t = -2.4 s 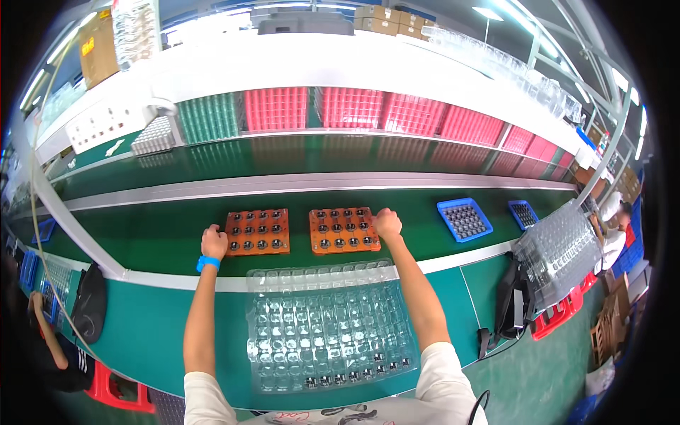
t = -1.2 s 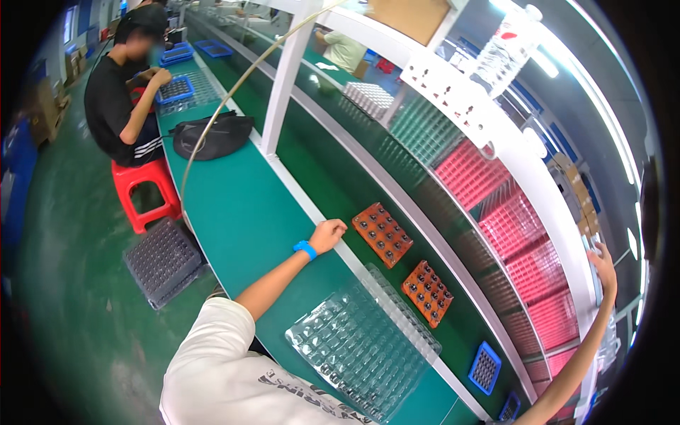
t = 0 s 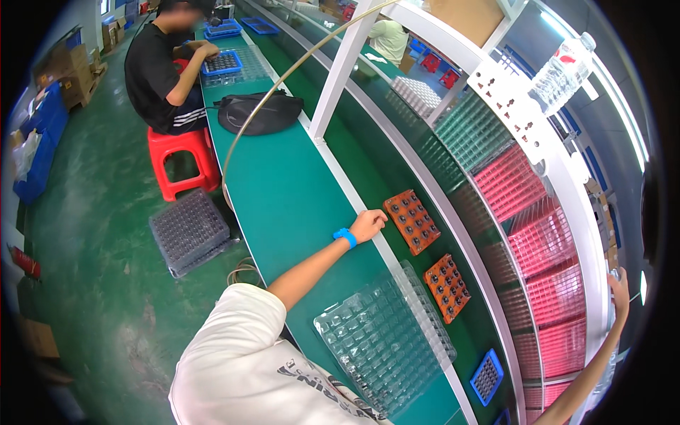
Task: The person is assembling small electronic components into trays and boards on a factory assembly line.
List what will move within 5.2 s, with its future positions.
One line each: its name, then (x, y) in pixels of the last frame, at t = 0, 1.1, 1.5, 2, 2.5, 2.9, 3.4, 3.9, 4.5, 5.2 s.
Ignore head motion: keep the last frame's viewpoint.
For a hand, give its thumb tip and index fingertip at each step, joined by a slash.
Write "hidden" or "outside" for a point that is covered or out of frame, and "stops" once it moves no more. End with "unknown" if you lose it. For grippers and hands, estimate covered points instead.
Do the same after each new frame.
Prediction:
left hand: (380, 219)/(384, 220) (377, 219)/(381, 219) (371, 219)/(375, 221) (380, 243)/(384, 240) (380, 245)/(383, 243) (381, 245)/(384, 243) (379, 246)/(384, 243) (365, 239)/(372, 236) (366, 227)/(373, 226) (364, 230)/(372, 228)
right hand: (608, 275)/(613, 266) (602, 267)/(603, 276) (602, 268)/(603, 276) (601, 266)/(604, 271) (602, 266)/(605, 268) (603, 266)/(606, 268) (605, 266)/(606, 273) (620, 250)/(628, 248) (418, 415)/(437, 416) (431, 417)/(439, 414)

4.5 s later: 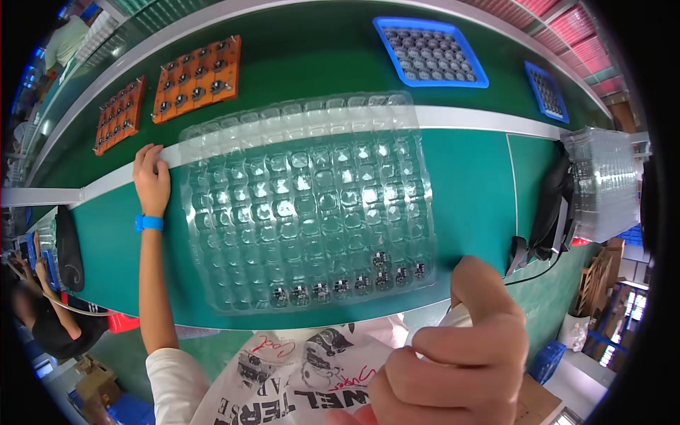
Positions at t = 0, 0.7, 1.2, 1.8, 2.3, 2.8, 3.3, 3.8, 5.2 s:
blue tray of grey housings: (429, 53) (429, 53) (429, 53) (429, 53) (429, 53) (429, 53) (429, 53) (429, 53) (332, 44)
left hand: (156, 160)/(159, 147) (158, 163)/(159, 151) (165, 160)/(166, 148) (167, 158)/(167, 146) (155, 164)/(154, 150) (143, 151)/(145, 140) unknown
right hand: (372, 413)/(414, 413) (396, 423)/outside outside outside outside/(487, 410) (457, 76)/(454, 106) (464, 74)/(461, 101) (459, 72)/(454, 98) (442, 73)/(438, 83)

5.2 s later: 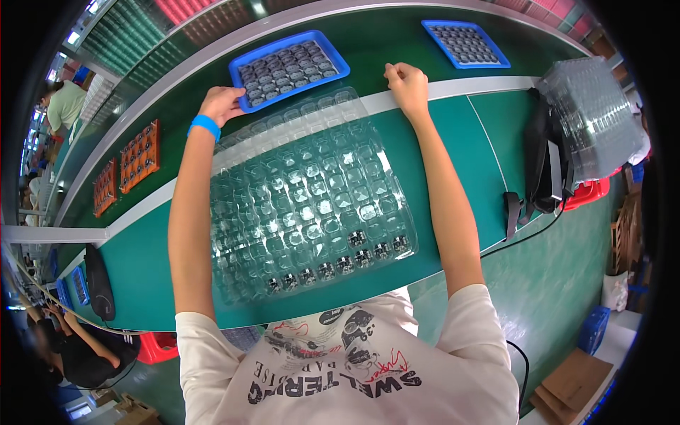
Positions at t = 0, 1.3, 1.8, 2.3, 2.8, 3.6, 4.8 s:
blue tray of grey housings: (288, 70) (306, 155) (294, 151) (286, 165) stops
small black circuit board: (401, 243) (401, 243) (401, 243) (401, 243) (407, 244) (358, 169) (359, 171)
left hand: (244, 90)/(245, 93) (264, 181)/(261, 181) (254, 176)/(250, 181) (282, 304)/(275, 296) (253, 316)/(244, 298) (268, 303)/(260, 285) (268, 300)/(261, 298)
right hand: (387, 65)/(389, 75) (415, 53)/(412, 61) (400, 42)/(399, 46) (419, 220)/(420, 211) (420, 247)/(413, 239) (371, 169)/(365, 166) (370, 170)/(364, 169)

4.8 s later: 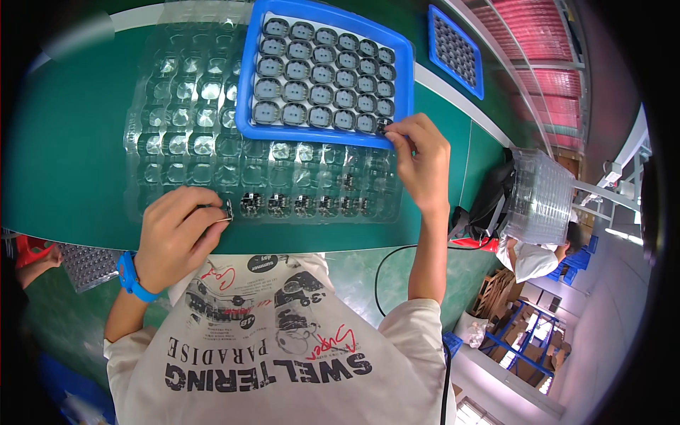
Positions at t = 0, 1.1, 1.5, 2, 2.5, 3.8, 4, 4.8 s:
small black circuit board: (226, 210) (248, 107) (266, 110) (268, 109) hidden (264, 112) stops
small black circuit board: (363, 205) (363, 205) (371, 204) (386, 106) (380, 107) (385, 109) stops
small black circuit board: (251, 203) (251, 203) (251, 203) (251, 203) (251, 203) (251, 203) (254, 201) (276, 86)
small black circuit board: (346, 206) (346, 206) (346, 206) (346, 206) (346, 206) (346, 206) (346, 206) (394, 88)
left hand: (220, 224)/(216, 218) (228, 117)/(238, 108) (248, 117)/(250, 108) (251, 120)/(249, 116) (238, 119)/(242, 118) (257, 178)/(240, 172) (246, 228)/(235, 223) (259, 85)/(254, 80)
right hand: (395, 132)/(393, 129) (386, 206)/(386, 191) (378, 214)/(379, 207) (399, 111)/(397, 104) (393, 113)/(393, 106) (397, 114)/(395, 107) (393, 160)/(397, 150) (413, 95)/(416, 91)

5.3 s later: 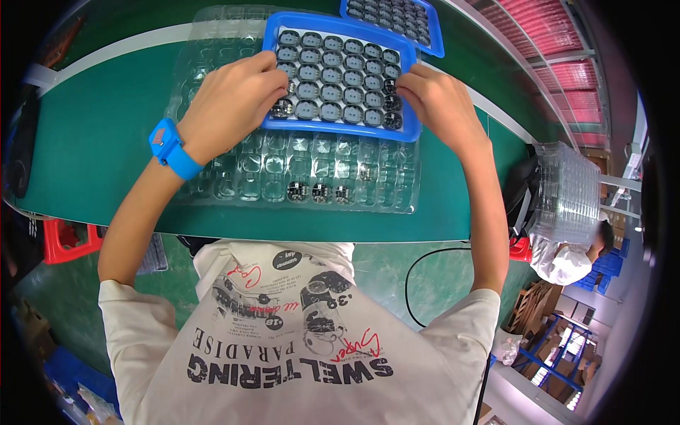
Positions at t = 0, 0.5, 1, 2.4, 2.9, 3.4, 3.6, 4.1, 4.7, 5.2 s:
small black circuit board: (297, 191) (297, 191) (297, 191) (287, 54) (289, 67) (289, 70) (290, 72) (282, 68) stops
small black circuit board: (365, 172) (365, 172) (365, 172) (391, 73) stops
small black circuit board: (342, 194) (342, 194) (342, 194) (342, 194) (342, 194) (342, 194) (342, 194) (342, 194) (408, 68) (389, 56)
small black circuit board: (321, 192) (321, 192) (321, 192) (321, 192) (321, 192) (321, 192) (321, 192) (321, 192) (324, 190) (288, 45)
left hand: (278, 93)/(272, 89) (263, 100)/(270, 93) (260, 108)/(274, 95) (275, 50)/(273, 45) (279, 68)/(277, 65) (277, 73)/(274, 69) (264, 77)/(272, 72) (313, 168)/(298, 161) (309, 218)/(305, 209) (281, 45)/(275, 40)
right hand: (405, 91)/(406, 87) (406, 93)/(406, 87) (407, 96)/(402, 91) (403, 74)/(404, 72) (398, 77)/(399, 74) (398, 78)/(397, 75) (397, 77)/(397, 72) (366, 180)/(371, 169) (416, 72)/(417, 68) (397, 57)/(398, 55)

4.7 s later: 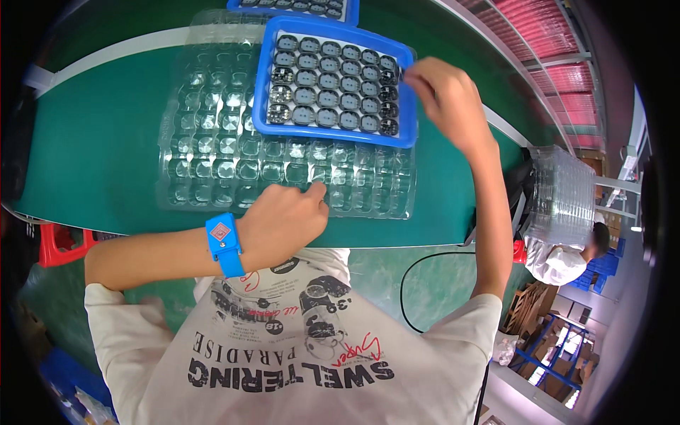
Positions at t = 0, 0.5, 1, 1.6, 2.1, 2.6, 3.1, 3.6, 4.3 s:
blue tray of grey housings: (335, 83) (335, 83) (335, 83) (335, 83) (335, 83) (335, 82) (335, 75) (290, 89) (269, 108)
clear plastic blister tray: (289, 121) (289, 121) (289, 121) (289, 121) (289, 121) (288, 122) (329, 133) (445, 117) (577, 185)
small black circuit board: (405, 75) (386, 63) (387, 65) (385, 62) (387, 65) (355, 58) stops
small black circuit board: (322, 194) (288, 52) (290, 61) (289, 61) (294, 62) (229, 80) stops
left hand: (307, 223)/(303, 213) (281, 51)/(276, 46) (286, 57)/(283, 52) (281, 62)/(280, 57) (284, 61)/(277, 59) (285, 52)/(269, 59) (288, 47)/(288, 54) (201, 70)/(214, 58) (185, 97)/(194, 83)
right hand: (413, 80)/(414, 75) (394, 64)/(395, 61) (393, 67)/(394, 65) (392, 66)/(391, 62) (399, 63)/(399, 62) (307, 224)/(304, 187) (370, 210)/(362, 181) (394, 164)/(415, 132) (550, 200)/(559, 188)

